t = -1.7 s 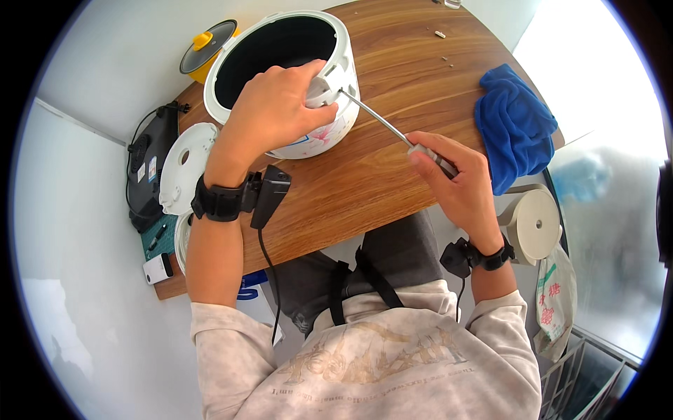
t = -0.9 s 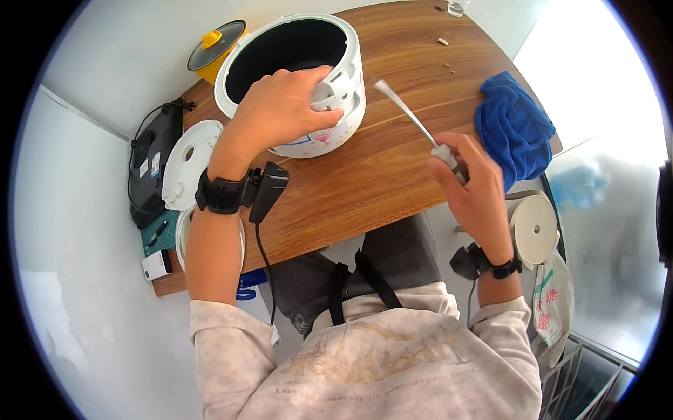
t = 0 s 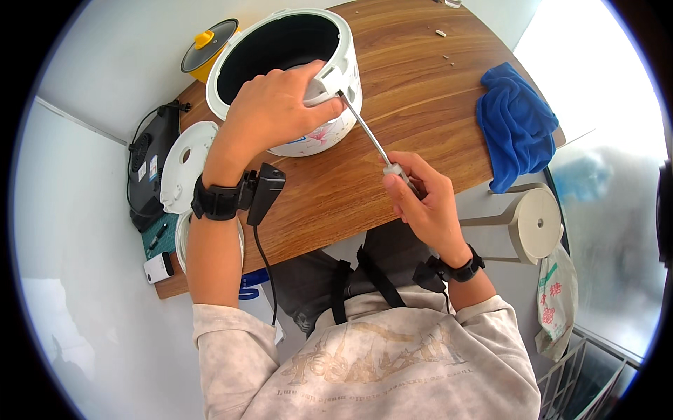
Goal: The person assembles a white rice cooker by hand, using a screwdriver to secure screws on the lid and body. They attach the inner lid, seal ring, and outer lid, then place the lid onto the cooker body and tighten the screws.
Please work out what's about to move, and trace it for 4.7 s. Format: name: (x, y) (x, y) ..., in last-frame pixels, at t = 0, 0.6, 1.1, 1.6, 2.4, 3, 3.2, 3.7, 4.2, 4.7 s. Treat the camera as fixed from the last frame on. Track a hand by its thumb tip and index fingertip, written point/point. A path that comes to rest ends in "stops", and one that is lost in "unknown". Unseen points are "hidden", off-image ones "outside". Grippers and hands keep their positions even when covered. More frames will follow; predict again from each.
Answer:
gray-handled screwdriver: (386, 160) (397, 152) (409, 130) (392, 167) (381, 170) (381, 168) (380, 170) (376, 172) (375, 174) (407, 136)
right hand: (385, 180)/(384, 165) (397, 173)/(401, 148) (437, 156)/(420, 123) (407, 169)/(383, 175) (400, 173)/(370, 176) (401, 172)/(370, 175) (400, 173)/(369, 176) (393, 174)/(363, 178) (386, 176)/(356, 175) (426, 168)/(414, 134)

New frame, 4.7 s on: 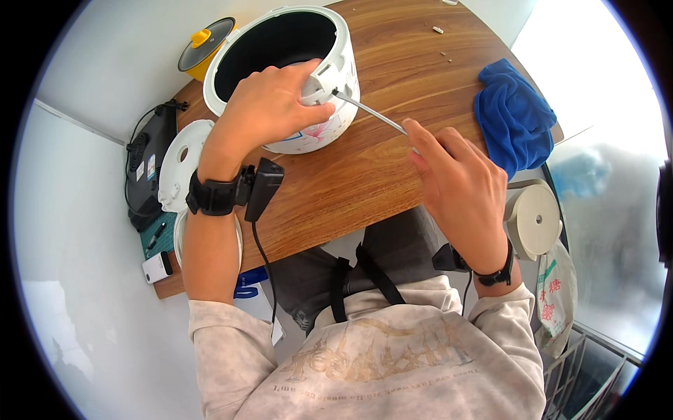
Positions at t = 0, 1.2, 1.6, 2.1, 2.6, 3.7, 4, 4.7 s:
gray-handled screwdriver: (405, 131) (379, 167) (379, 167) (377, 168) (377, 171) (381, 163) (398, 144) (398, 159)
right hand: (424, 164)/(411, 130) (401, 163)/(365, 173) (401, 162)/(364, 175) (397, 164)/(363, 176) (397, 166)/(364, 176) (392, 163)/(366, 167) (399, 163)/(401, 141) (413, 159)/(385, 164)

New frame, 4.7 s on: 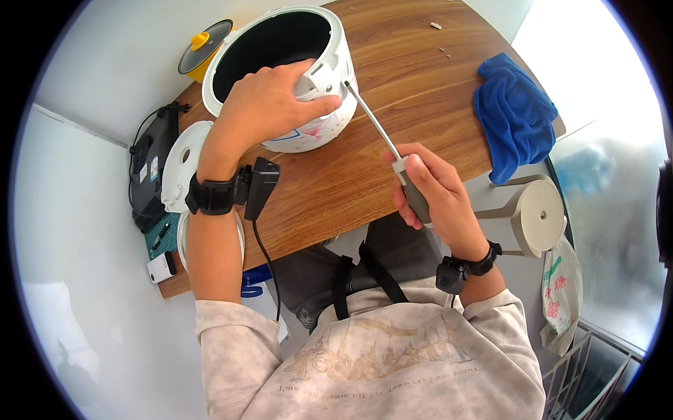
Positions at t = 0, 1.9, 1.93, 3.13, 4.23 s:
gray-handled screwdriver: (395, 154) (402, 126) (402, 126) (383, 168) (396, 144)
right hand: (410, 154)/(383, 160) (423, 148)/(414, 122) (425, 148)/(414, 121) (400, 165)/(371, 176) (400, 159)/(395, 145)

